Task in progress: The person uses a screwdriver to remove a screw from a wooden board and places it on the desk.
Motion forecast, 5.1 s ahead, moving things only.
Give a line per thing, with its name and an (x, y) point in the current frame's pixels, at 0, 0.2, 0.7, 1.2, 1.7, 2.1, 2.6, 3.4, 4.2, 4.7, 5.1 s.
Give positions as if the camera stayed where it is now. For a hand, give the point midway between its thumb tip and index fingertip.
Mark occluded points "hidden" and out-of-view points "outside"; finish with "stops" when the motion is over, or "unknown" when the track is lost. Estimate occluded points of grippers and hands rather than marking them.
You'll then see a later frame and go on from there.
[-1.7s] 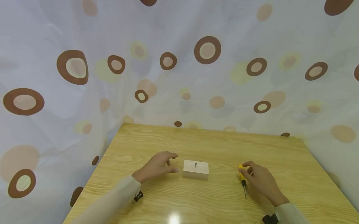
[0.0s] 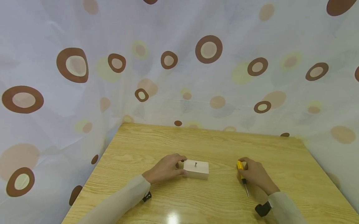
yellow-handled screwdriver: (243, 177) (242, 176) (242, 177) (240, 169) (233, 162) (228, 159) (219, 154) (205, 149) (201, 148) (200, 151) (199, 151)
right hand: (241, 163) (240, 163) (240, 159) (238, 152) (233, 146) (228, 142) (221, 139) (210, 135) (204, 136) (202, 141) (201, 140)

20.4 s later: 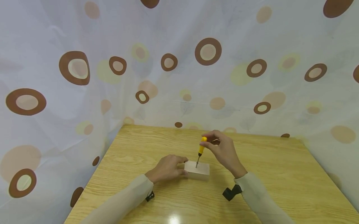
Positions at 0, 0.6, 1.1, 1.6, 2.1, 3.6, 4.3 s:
yellow-handled screwdriver: (201, 151) (201, 150) (201, 149) (202, 149) (207, 147) (232, 160) (239, 167)
right hand: (205, 140) (204, 138) (204, 137) (205, 137) (212, 134) (233, 143) (239, 149)

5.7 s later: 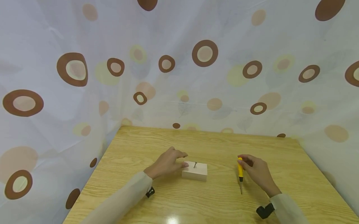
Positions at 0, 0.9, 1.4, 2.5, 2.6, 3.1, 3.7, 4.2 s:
small dark screw: (195, 165) (195, 165) (195, 165) (179, 163) (176, 163) (165, 166) hidden hidden
left hand: (192, 159) (201, 163) (202, 163) (185, 158) (183, 158) (173, 161) (166, 162) (165, 165)

